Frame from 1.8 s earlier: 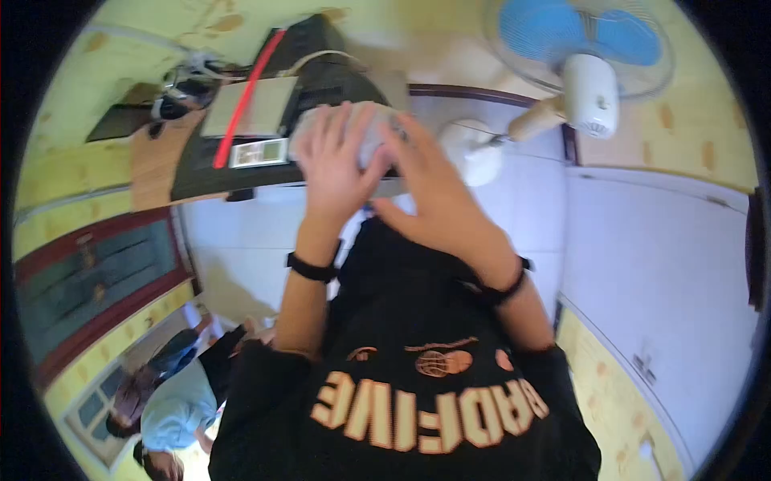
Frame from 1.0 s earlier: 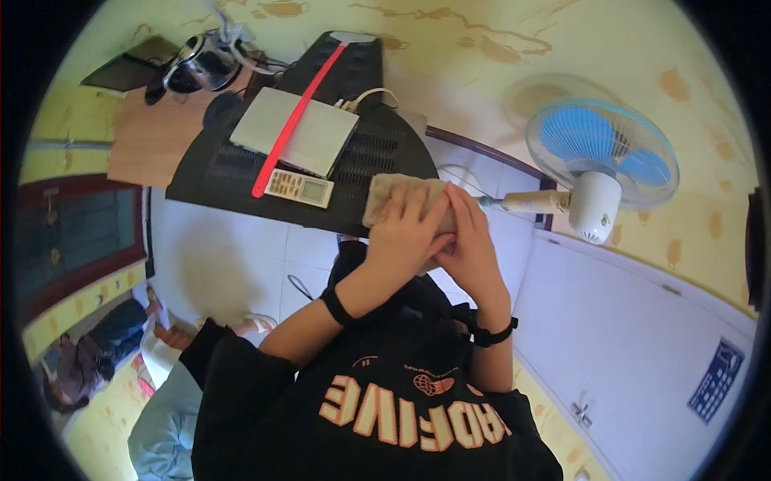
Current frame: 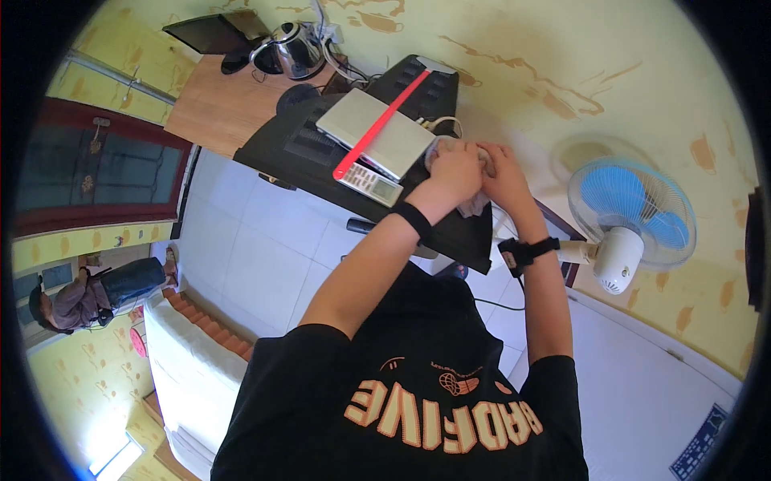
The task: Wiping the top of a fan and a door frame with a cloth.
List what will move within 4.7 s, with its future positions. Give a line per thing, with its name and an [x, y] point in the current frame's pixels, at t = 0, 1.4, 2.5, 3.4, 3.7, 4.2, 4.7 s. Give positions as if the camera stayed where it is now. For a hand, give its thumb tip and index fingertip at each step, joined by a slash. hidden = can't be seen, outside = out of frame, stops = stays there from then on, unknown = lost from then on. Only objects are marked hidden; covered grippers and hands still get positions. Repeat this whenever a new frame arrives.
grey cloth: [464, 168] [327, 214] [284, 135] [326, 95] [305, 116] [303, 151] [285, 121]
left hand: [479, 166]/[470, 146] [325, 235]/[329, 209] [270, 156]/[288, 115] [325, 100]/[339, 80] [292, 126]/[308, 101] [292, 170]/[309, 138] [274, 135]/[287, 97]
right hand: [479, 169]/[478, 143] [330, 241]/[339, 205] [283, 166]/[298, 124] [322, 105]/[339, 90] [305, 134]/[321, 112] [311, 179]/[328, 148] [291, 150]/[309, 103]

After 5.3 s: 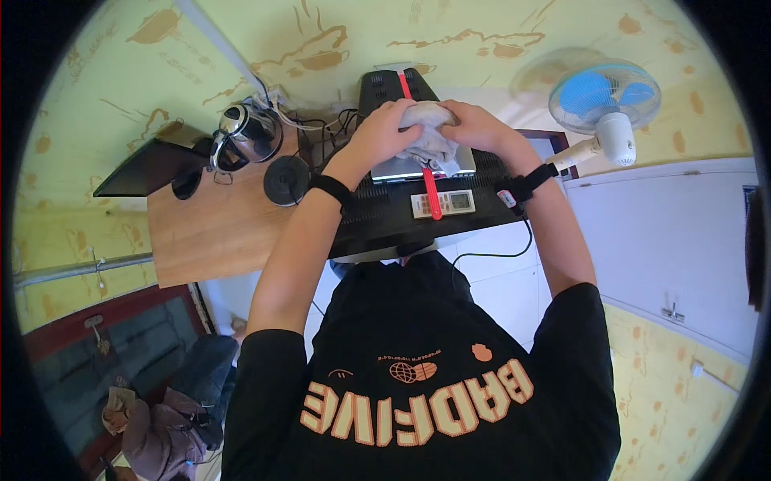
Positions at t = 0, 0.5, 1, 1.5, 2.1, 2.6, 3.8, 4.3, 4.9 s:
grey cloth: [429, 130] [425, 143] [425, 153] [426, 163] [366, 237] [333, 247] [514, 272] [531, 217] [557, 202]
left hand: [420, 130]/[413, 102] [422, 146]/[408, 120] [419, 158]/[413, 127] [415, 168]/[411, 135] [354, 247]/[353, 204] [327, 278]/[331, 244] [497, 283]/[518, 263] [518, 228]/[533, 203] [548, 204]/[550, 177]
right hand: [441, 131]/[435, 107] [436, 142]/[436, 125] [439, 158]/[439, 123] [441, 170]/[439, 131] [387, 258]/[379, 207] [341, 278]/[346, 233] [512, 291]/[534, 257] [534, 234]/[545, 196] [562, 211]/[555, 176]

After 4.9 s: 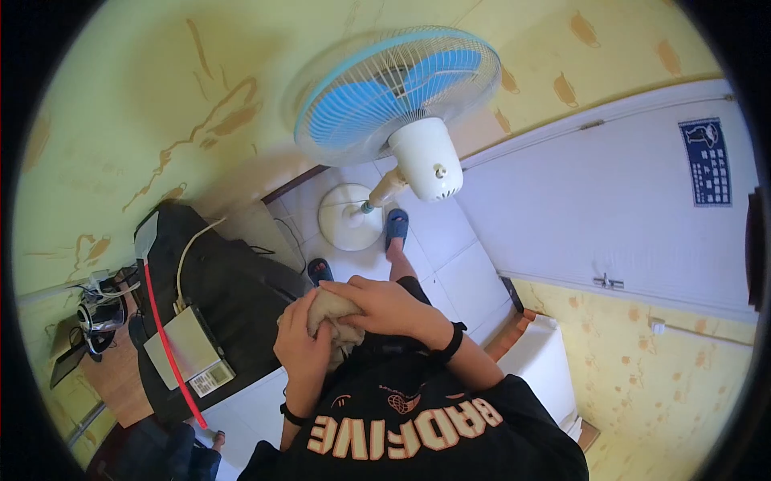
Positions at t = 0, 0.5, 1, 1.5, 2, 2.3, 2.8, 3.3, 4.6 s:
grey cloth: [333, 316] [426, 132] [442, 93] [458, 101] [447, 93] [427, 125] [481, 72] [396, 94] [378, 114]
left hand: [322, 322]/[312, 292] [410, 175]/[417, 132] [463, 121]/[476, 83] [473, 122]/[481, 89] [466, 117]/[469, 83] [448, 141]/[447, 115] [483, 100]/[497, 61] [401, 117]/[396, 89] [390, 135]/[375, 107]
right hand: [347, 321]/[323, 281] [442, 169]/[447, 110] [455, 118]/[466, 85] [467, 121]/[473, 86] [458, 114]/[463, 77] [437, 143]/[433, 113] [480, 98]/[485, 51] [414, 120]/[404, 81] [408, 126]/[380, 95]

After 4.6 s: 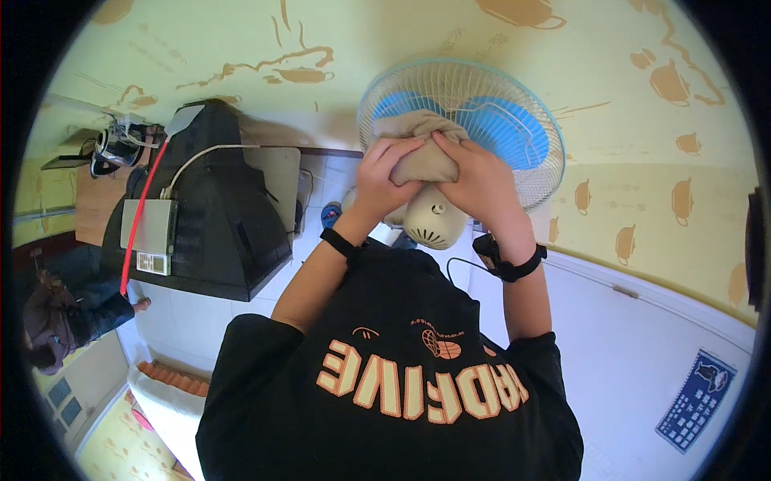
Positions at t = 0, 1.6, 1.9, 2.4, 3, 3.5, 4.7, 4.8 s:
grey cloth: [422, 149] [411, 135] [485, 91] [524, 121] [522, 137] [483, 187] [540, 227] [533, 238]
left hand: [421, 176]/[422, 141] [405, 155]/[405, 118] [475, 115]/[502, 75] [512, 157]/[554, 134] [521, 182]/[554, 164] [492, 218]/[509, 200] [520, 247]/[551, 218] [514, 257]/[551, 229]
right hand: [441, 179]/[436, 133] [445, 159]/[421, 125] [510, 134]/[514, 84] [523, 171]/[548, 133] [517, 192]/[550, 159] [486, 223]/[503, 194] [532, 249]/[556, 216] [529, 258]/[553, 223]

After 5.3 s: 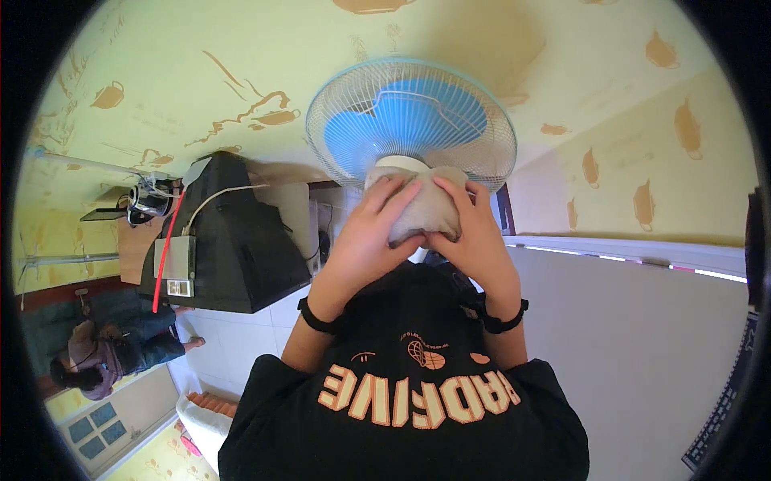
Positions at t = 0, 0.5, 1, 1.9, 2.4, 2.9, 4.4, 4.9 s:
grey cloth: [422, 204] [409, 188] [408, 168] [413, 147] [412, 155] [401, 171] [390, 180] [474, 214]
left hand: [413, 236]/[418, 183] [398, 204]/[402, 159] [393, 164]/[397, 135] [394, 162]/[402, 133] [391, 171]/[400, 139] [385, 175]/[392, 150] [375, 203]/[379, 161] [446, 228]/[465, 191]
right hand: [432, 233]/[441, 179] [421, 202]/[429, 154] [415, 165]/[432, 137] [420, 172]/[433, 135] [417, 177]/[431, 142] [407, 187]/[422, 160] [397, 210]/[402, 157] [463, 248]/[495, 204]

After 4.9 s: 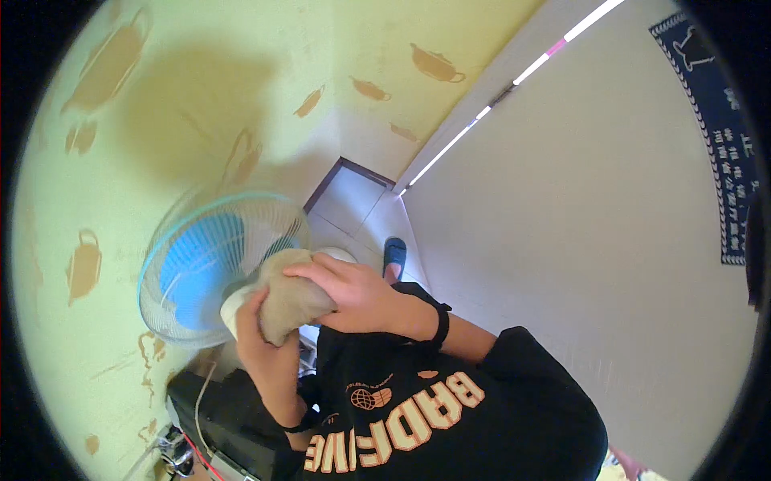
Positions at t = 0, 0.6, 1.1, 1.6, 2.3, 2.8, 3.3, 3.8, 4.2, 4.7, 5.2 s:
grey cloth: [290, 293] [428, 191] [500, 140] [552, 53] [482, 122] [479, 105] outside [385, 98] [390, 93] [419, 25] [380, 106]
left hand: [289, 322]/[264, 292] [414, 220]/[407, 178] [489, 162]/[486, 109] [541, 81]/[533, 32] [487, 152]/[464, 104] [478, 129]/[461, 84] [454, 26]/outside [393, 111]/[380, 97] [400, 107]/[370, 85] [420, 40]/[389, 10] [381, 122]/[369, 104]
right hand: [316, 317]/[288, 274] [432, 222]/[436, 174] [495, 163]/[523, 134] [533, 84]/[583, 67] [490, 160]/[502, 112] [494, 134]/[501, 91] [468, 23]/outside [400, 115]/[384, 72] [404, 115]/[398, 66] [442, 65]/outside [395, 129]/[393, 90]

